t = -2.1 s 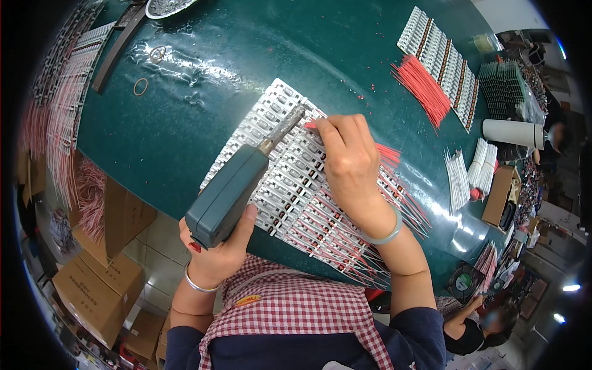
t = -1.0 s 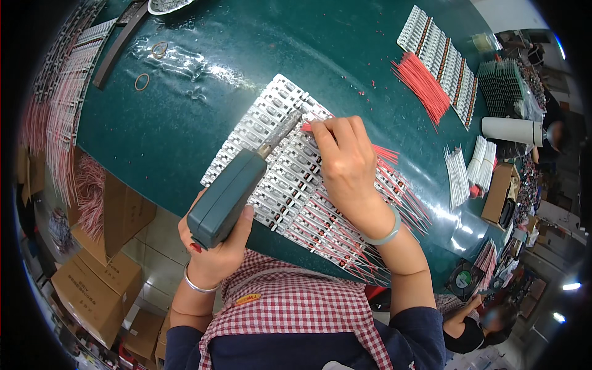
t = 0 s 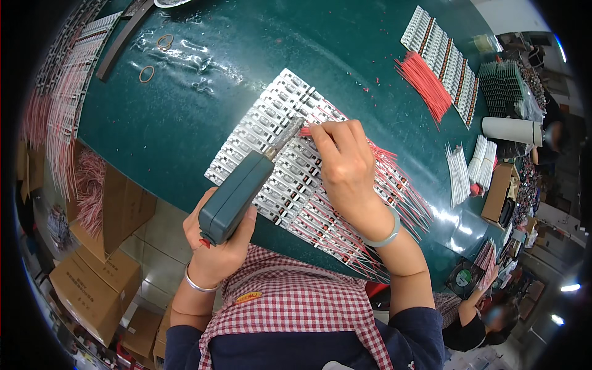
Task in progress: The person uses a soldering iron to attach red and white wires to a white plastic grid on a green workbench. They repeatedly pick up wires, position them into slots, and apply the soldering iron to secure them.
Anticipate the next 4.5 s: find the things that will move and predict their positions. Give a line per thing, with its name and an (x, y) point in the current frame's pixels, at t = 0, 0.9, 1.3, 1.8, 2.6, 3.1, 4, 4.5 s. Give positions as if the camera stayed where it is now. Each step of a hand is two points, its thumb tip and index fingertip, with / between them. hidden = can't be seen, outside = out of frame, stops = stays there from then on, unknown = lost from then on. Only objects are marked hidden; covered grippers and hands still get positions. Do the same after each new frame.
dark green soldering gun: (246, 181) (247, 180) (232, 186) (233, 190) (233, 194) (227, 198) (223, 202) (224, 205)
bunch of red wires: (377, 152) (376, 152) (376, 153) (373, 160) (371, 160) (369, 166) (365, 166) (363, 174)
left hand: (250, 210)/(245, 197) (249, 210)/(243, 198) (243, 212)/(235, 198) (242, 217)/(233, 203) (240, 221)/(233, 208) (237, 225)/(229, 213) (234, 229)/(225, 216) (233, 231)/(224, 220)
right hand: (321, 146)/(319, 127) (321, 146)/(318, 127) (321, 146)/(318, 127) (317, 154)/(314, 133) (316, 153)/(311, 134) (314, 161)/(307, 142) (308, 159)/(305, 142) (306, 168)/(302, 148)

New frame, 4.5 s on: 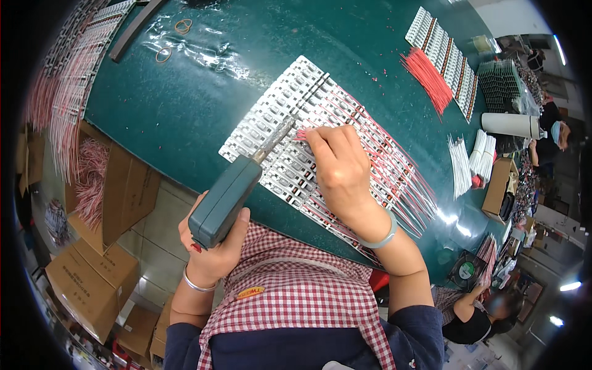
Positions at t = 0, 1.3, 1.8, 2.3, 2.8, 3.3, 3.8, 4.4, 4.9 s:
dark green soldering gun: (235, 185) (232, 194) (239, 195) (226, 201) (233, 203) (230, 207) (223, 213) (232, 210) (219, 213)
bunch of red wires: (373, 157) (369, 163) (368, 163) (368, 162) (364, 169) (364, 169) (364, 176) stops
left hand: (243, 213)/(235, 200) (239, 221)/(232, 207) (243, 223)/(237, 211) (238, 226)/(229, 210) (240, 228)/(232, 216) (238, 231)/(232, 218) (233, 237)/(226, 221) (238, 234)/(232, 224) (231, 238)/(222, 222)
right hand: (318, 152)/(314, 131) (313, 156)/(309, 139) (312, 154)/(309, 139) (313, 155)/(310, 139) (309, 164)/(306, 146) (310, 164)/(306, 147) (309, 171)/(303, 153) (303, 166)/(301, 154) (303, 170)/(300, 154)

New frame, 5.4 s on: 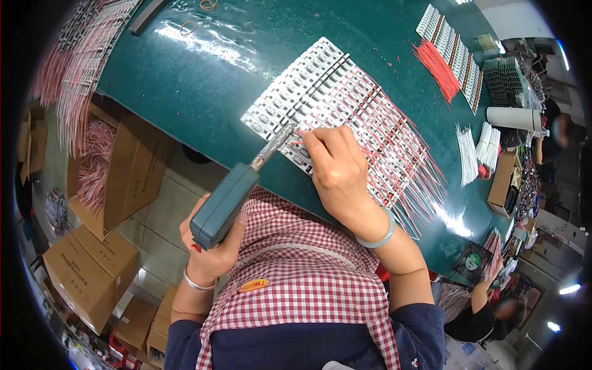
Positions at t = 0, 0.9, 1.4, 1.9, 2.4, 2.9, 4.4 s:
dark green soldering gun: (234, 191) (226, 197) (234, 197) (222, 200) (224, 205) (232, 201) (177, 150)
left hand: (242, 216)/(234, 202) (238, 222)/(228, 206) (241, 222)/(232, 210) (234, 225)/(225, 209) (235, 228)/(227, 214) (239, 225)/(232, 216) (203, 175)/(190, 152)
right hand: (313, 149)/(309, 134) (313, 153)/(309, 136) (311, 156)/(305, 139) (312, 157)/(306, 140) (307, 161)/(302, 145) (308, 159)/(305, 145) (457, 151)/(461, 147)

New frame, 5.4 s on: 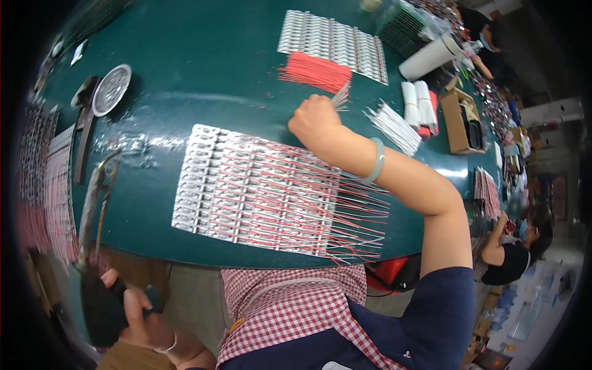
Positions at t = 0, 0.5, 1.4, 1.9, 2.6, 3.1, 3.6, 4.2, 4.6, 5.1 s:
dark green soldering gun: (94, 282) (157, 217) (200, 196) (193, 207) (198, 207) (193, 214) (203, 207) (190, 220) (200, 207) (188, 217)
bunch of white wires: (339, 99) (300, 132) (294, 138) (294, 139) (290, 143) stops
left hand: (126, 290)/(108, 275) (181, 234)/(167, 217) (212, 217)/(202, 209) (210, 225)/(200, 217) (210, 226)/(200, 216) (208, 230)/(198, 221) (212, 226)/(204, 218) (209, 237)/(199, 231) (212, 226)/(202, 218) (206, 234)/(196, 227)
right hand: (313, 132)/(310, 129) (257, 147)/(245, 140) (255, 153)/(241, 139) (254, 151)/(242, 140) (249, 159)/(239, 144) stops

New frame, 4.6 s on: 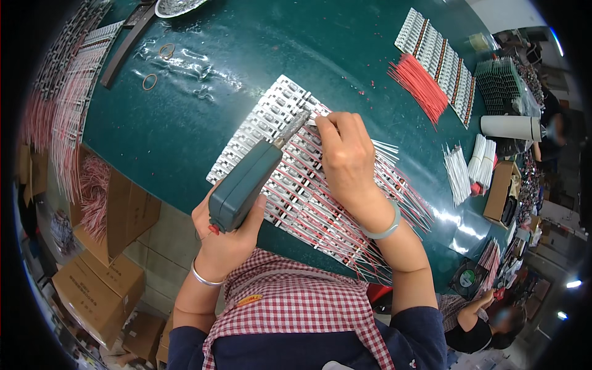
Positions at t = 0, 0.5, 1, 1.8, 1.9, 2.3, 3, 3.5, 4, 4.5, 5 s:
dark green soldering gun: (254, 171) (234, 177) (206, 190) (255, 176) (244, 174) hidden (154, 196) (194, 250) (211, 260) (216, 261) (211, 264)
bunch of white wires: (376, 148) (376, 149) (375, 149) (372, 149) (373, 149) (373, 149) (392, 165) (335, 211) (324, 215) stops
left hand: (260, 198)/(252, 185) (249, 204)/(240, 192) (232, 216)/(218, 194) (251, 198)/(240, 185) (247, 197)/(234, 184) (79, 96)/(63, 91) (185, 229)/(172, 196) (217, 272)/(194, 250) (224, 275)/(215, 266) stops
right hand: (327, 139)/(323, 121) (327, 139)/(323, 120) (327, 137)/(323, 122) (323, 138)/(320, 122) (323, 137)/(320, 122) (324, 137)/(320, 122) (340, 157)/(336, 140) (280, 208)/(269, 192) (276, 217)/(264, 201) stops

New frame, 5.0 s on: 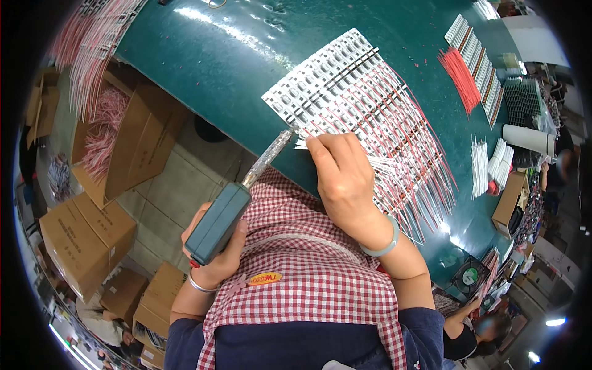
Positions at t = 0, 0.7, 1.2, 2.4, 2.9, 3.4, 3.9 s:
dark green soldering gun: (228, 208) (243, 198) (231, 202) (241, 193) (237, 192) (253, 183) (240, 188)
bunch of white wires: (375, 165) (377, 161) (377, 162) (383, 158) (391, 157) stops
left hand: (240, 224)/(233, 212) (248, 213)/(244, 204) (243, 218)/(236, 205) (248, 208)/(244, 199) (247, 213)/(241, 197) (258, 197)/(255, 187) (251, 206)/(246, 192)
right hand: (317, 160)/(314, 139) (323, 152)/(320, 132) (324, 154)/(320, 132) (329, 147)/(326, 126) (336, 145)/(336, 123) stops

